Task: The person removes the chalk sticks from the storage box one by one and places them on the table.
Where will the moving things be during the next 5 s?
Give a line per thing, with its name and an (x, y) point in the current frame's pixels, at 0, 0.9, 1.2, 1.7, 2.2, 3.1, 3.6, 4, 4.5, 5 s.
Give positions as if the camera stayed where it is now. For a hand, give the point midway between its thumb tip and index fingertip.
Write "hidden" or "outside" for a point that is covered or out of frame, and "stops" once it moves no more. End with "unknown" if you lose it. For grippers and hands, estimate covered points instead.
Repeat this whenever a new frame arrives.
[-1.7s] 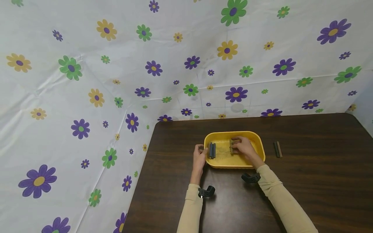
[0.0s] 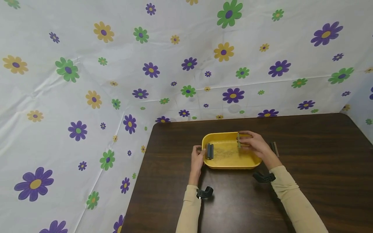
olive green chalk stick: (239, 141) (250, 140) (254, 140) (262, 141) (267, 143) (277, 149) stops
right hand: (240, 137) (251, 135) (254, 136) (262, 137) (268, 139) (278, 145) (282, 145) stops

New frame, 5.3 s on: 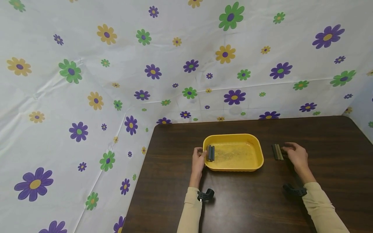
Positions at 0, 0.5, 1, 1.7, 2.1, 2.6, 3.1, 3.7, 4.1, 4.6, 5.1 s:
right hand: (288, 146) (283, 140) (275, 138) (264, 137) (254, 139) (248, 141) (243, 143) (239, 144) (236, 145) (233, 146) (228, 149)

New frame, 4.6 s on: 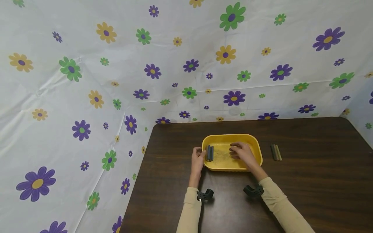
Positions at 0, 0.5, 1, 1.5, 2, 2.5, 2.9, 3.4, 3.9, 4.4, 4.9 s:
right hand: (232, 146) (227, 149) (223, 150) (220, 150) (217, 150) (213, 149) (213, 150) stops

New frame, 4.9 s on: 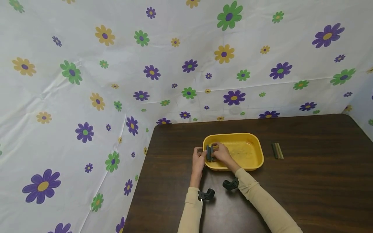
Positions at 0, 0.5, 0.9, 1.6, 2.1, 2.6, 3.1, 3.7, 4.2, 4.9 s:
blue chalk stick: (212, 152) (215, 151) (218, 149) (227, 146) (230, 144) (234, 142) (239, 141) (246, 140) (252, 140) (259, 140)
right hand: (212, 151) (215, 148) (218, 146) (227, 142) (231, 140) (234, 139) (240, 137) (248, 136) (253, 135) (261, 135)

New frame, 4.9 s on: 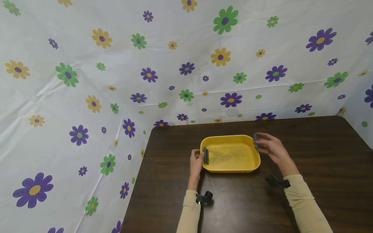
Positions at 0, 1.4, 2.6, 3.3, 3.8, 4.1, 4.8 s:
blue chalk stick: (256, 142) (274, 144) (280, 150) stops
right hand: (257, 137) (276, 140) (282, 146) (283, 148) (286, 147) (285, 145) (277, 141)

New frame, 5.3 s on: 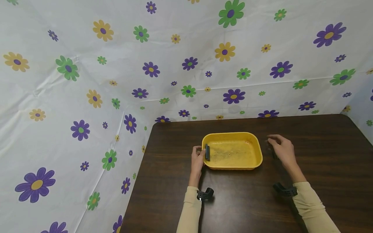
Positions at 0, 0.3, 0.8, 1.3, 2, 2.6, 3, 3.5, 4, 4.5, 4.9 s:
right hand: (271, 138) (264, 138) (253, 141) (247, 142) (239, 144) (229, 145) (224, 146) (217, 148) (215, 149) (212, 149) (210, 149)

